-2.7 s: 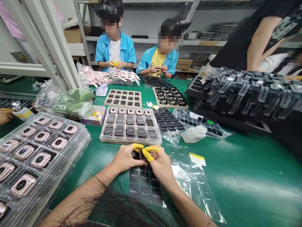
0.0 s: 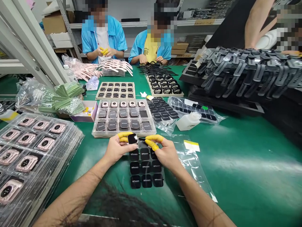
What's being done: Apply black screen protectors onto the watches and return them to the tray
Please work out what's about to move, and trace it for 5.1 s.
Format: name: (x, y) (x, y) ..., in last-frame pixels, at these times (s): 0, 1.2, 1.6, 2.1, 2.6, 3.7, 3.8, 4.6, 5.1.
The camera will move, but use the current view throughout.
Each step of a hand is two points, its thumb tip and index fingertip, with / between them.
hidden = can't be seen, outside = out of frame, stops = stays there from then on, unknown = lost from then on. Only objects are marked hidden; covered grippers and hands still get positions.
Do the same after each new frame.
pink square smartwatch body: (133, 139) (138, 147) (138, 147) (139, 149) (145, 113) stops
pink square smartwatch body: (141, 104) (141, 104) (141, 104) (141, 104) (141, 104) (136, 145) (136, 146) (136, 152) (132, 149)
clear sheet of black screen protectors: (146, 165) (150, 172) (150, 172) (151, 177) (145, 172) (145, 174) (146, 174) (140, 178) (142, 178)
small white wiping cloth: hidden hidden hidden hidden (148, 143) hidden hidden hidden (134, 148)
black square screen protector: (143, 139) (137, 147) (138, 147) (138, 149) hidden hidden hidden hidden hidden
left hand: (139, 148)/(134, 136) (138, 155)/(139, 142) (139, 155)/(139, 143) (141, 158)/(141, 145) (133, 150)/(140, 142) (142, 155)/(136, 136) (143, 155)/(139, 140) (139, 167)/(141, 148) (141, 158)/(140, 143)
right hand: (147, 141)/(146, 140) (138, 144)/(141, 144) (138, 144)/(142, 142) (137, 145)/(139, 140) (144, 107)/(145, 107) (135, 143)/(136, 142) (135, 143)/(135, 144) unknown

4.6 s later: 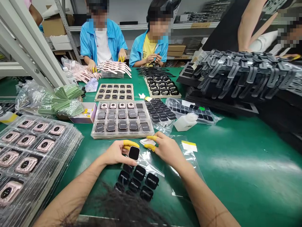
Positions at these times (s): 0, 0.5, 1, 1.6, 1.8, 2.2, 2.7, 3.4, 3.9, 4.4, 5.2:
pink square smartwatch body: (134, 153) (130, 149) (130, 149) (137, 154) (138, 156) (138, 155) (141, 160) (136, 150) (136, 148) (132, 142) (129, 140)
clear sheet of black screen protectors: (138, 178) (140, 178) (141, 178) (148, 173) (147, 174) (145, 170) (149, 167) (144, 162) (143, 164) (142, 156) (139, 152)
small white wiping cloth: hidden (132, 149) (130, 149) (145, 146) hidden hidden hidden (143, 141) stops
black square screen protector: hidden hidden hidden hidden hidden hidden (143, 143) (139, 150) (142, 158) hidden hidden
left hand: (137, 168)/(139, 149) (140, 158)/(139, 143) (139, 158)/(138, 144) (139, 161)/(141, 150) (139, 163)/(142, 155) (139, 161)/(142, 153) (144, 170)/(145, 154) (140, 159)/(140, 143) (138, 157)/(139, 143) (139, 150)/(134, 137) (135, 144)/(132, 137)

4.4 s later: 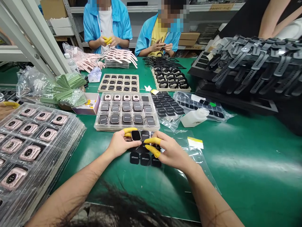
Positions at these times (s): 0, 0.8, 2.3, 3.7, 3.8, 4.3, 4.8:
pink square smartwatch body: (136, 136) (133, 133) (130, 132) (141, 146) (142, 146) (139, 141) (139, 141)
clear sheet of black screen protectors: (145, 149) (142, 146) (142, 147) (145, 161) (145, 161) (143, 156) (143, 156)
black square screen protector: hidden hidden (142, 150) (145, 150) (145, 150) (146, 139) (143, 142)
left hand: (143, 144)/(138, 130) (140, 137)/(136, 131) (137, 135)/(135, 131) (140, 153)/(144, 140) (140, 153)/(145, 140) (143, 149)/(140, 135) (139, 148)/(141, 135)
right hand: (149, 145)/(144, 144) (134, 145)/(138, 140) (149, 147)/(143, 148) (148, 144)/(142, 131) (148, 144)/(141, 132) (147, 140)/(149, 139) (144, 140)/(148, 143)

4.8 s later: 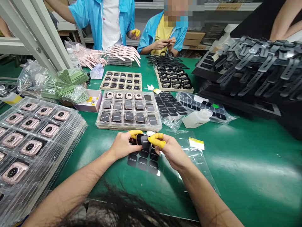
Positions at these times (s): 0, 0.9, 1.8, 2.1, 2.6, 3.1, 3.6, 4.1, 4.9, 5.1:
right hand: (146, 139)/(149, 142) (142, 137)/(145, 140) (142, 137)/(146, 140) (137, 144)/(142, 138) (141, 139)/(146, 133) (144, 137)/(148, 137) (143, 138)/(146, 138) (142, 138)/(146, 139) (142, 135)/(144, 130) (143, 136)/(144, 131)

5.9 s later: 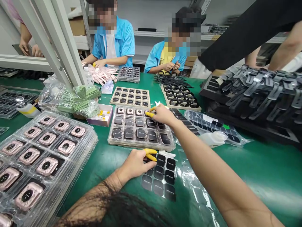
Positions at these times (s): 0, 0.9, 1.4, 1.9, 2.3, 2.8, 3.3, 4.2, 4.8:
pink square smartwatch body: (148, 113) (157, 163) (159, 172) (159, 185) (157, 164) (156, 163) (156, 161) (154, 159) (153, 155)
clear sheet of black screen protectors: (159, 175) (161, 181) (165, 188) (163, 205) (159, 182) (160, 182) (160, 180) (162, 167) (165, 169)
small white wiping cloth: (167, 154) (167, 154) (167, 154) (167, 159) (163, 162) (160, 163) (161, 160) (175, 159) (185, 159)
left hand: (156, 165)/(158, 153) (160, 172)/(155, 152) (161, 187)/(161, 165) (156, 201)/(157, 177) (160, 174)/(156, 157) (159, 173)/(155, 156) (159, 171)/(154, 155) (155, 164)/(152, 150) (158, 163)/(150, 147)
right hand: (148, 114)/(150, 113) (155, 159)/(154, 154) (184, 155)/(181, 155) (165, 155)/(168, 155) (166, 161)/(163, 155) (159, 162)/(155, 161) (158, 159)/(155, 159) (174, 153)/(173, 148) (200, 153)/(195, 148)

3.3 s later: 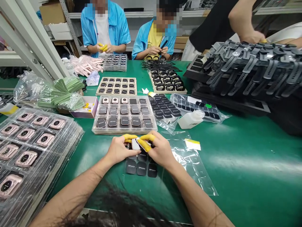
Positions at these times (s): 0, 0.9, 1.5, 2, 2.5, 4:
pink square smartwatch body: (136, 144) (132, 142) (132, 139) (133, 145) (133, 142) (138, 147)
clear sheet of black screen protectors: (142, 161) (142, 149) (146, 151) (145, 148) (146, 152) (147, 162)
small white wiping cloth: (141, 143) (153, 140) (162, 139) stops
left hand: (140, 153)/(137, 140) (136, 147)/(133, 134) (138, 146)/(133, 133) (138, 152)/(135, 139) (138, 151)/(135, 136) (141, 154)/(140, 141)
right hand: (138, 142)/(136, 143) (153, 135)/(153, 131) (171, 131)/(171, 128) (155, 136)/(155, 129) (152, 137)/(154, 135) (136, 144)/(142, 142)

